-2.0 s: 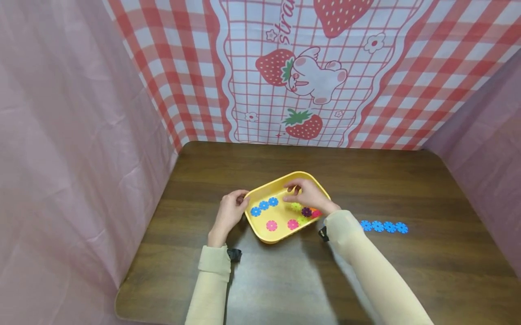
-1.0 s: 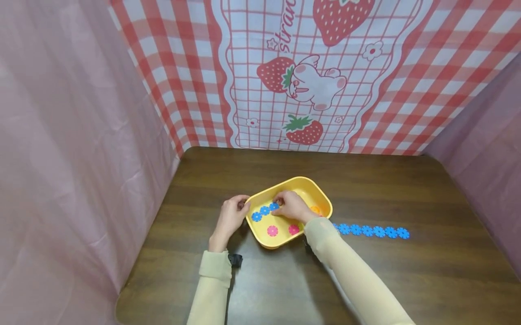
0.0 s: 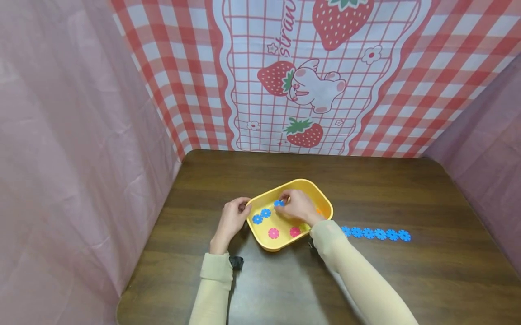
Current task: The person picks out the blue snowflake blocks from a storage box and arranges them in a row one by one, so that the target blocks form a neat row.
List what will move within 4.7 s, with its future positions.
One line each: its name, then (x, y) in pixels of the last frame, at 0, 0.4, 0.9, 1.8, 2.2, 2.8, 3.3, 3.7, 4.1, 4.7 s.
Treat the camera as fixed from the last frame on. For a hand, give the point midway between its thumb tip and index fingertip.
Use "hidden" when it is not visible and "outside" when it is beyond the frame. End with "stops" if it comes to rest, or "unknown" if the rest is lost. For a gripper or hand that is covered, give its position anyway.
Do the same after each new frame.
blue snowflake block: (279, 204) (291, 199) (301, 195) (314, 194) (319, 194) (344, 194) (377, 200) (397, 208) (412, 220) (415, 233)
right hand: (282, 205) (293, 200) (303, 196) (316, 194) (322, 194) (345, 195) (379, 200) (398, 209) (412, 220) (416, 231)

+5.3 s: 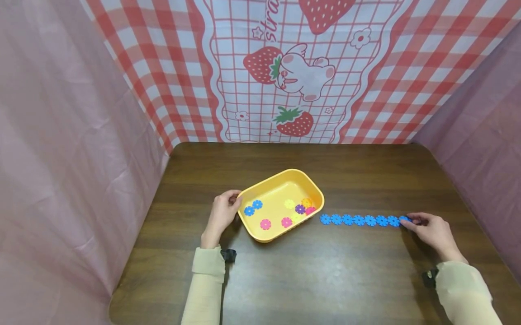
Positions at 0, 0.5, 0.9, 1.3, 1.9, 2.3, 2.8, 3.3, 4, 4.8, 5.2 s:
blue snowflake block: (257, 205) (257, 205) (257, 205) (257, 205) (257, 205) (257, 205) (257, 205) (257, 205) (257, 204) (264, 199) (277, 193)
right hand: (407, 218) (399, 206) (367, 194) (335, 185) (306, 185) (287, 191) (268, 199) (262, 204) (261, 205) (269, 200) (282, 195)

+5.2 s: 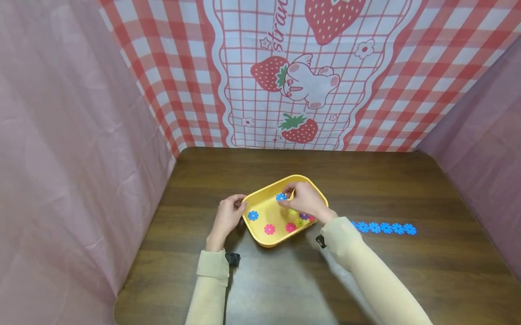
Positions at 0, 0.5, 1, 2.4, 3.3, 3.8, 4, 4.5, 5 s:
blue snowflake block: (282, 197) (302, 193) (330, 193) (396, 207) (422, 224) (421, 227) stops
right hand: (286, 200) (307, 195) (334, 195) (399, 208) (424, 224) (424, 228) (425, 228) (426, 217) (402, 202)

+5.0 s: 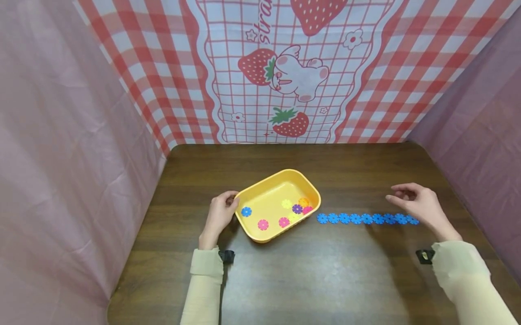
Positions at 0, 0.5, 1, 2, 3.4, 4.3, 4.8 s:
blue snowflake block: (246, 211) (246, 211) (246, 211) (246, 211) (246, 212) (250, 204) (266, 198)
right hand: (393, 193) (359, 187) (325, 186) (265, 203) (250, 212) (254, 205) (271, 200)

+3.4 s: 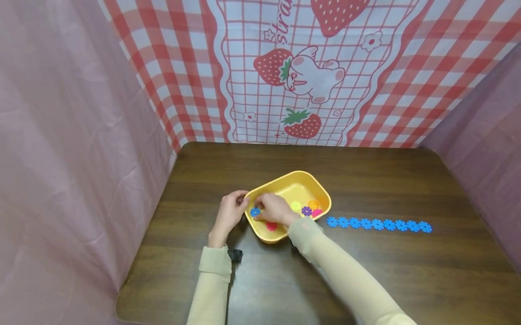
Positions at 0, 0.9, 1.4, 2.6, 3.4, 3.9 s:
blue snowflake block: (256, 212) (260, 204) (277, 199) (342, 198) (379, 201) (402, 206)
right hand: (259, 212) (264, 205) (282, 202) (344, 200) (381, 203) (404, 207)

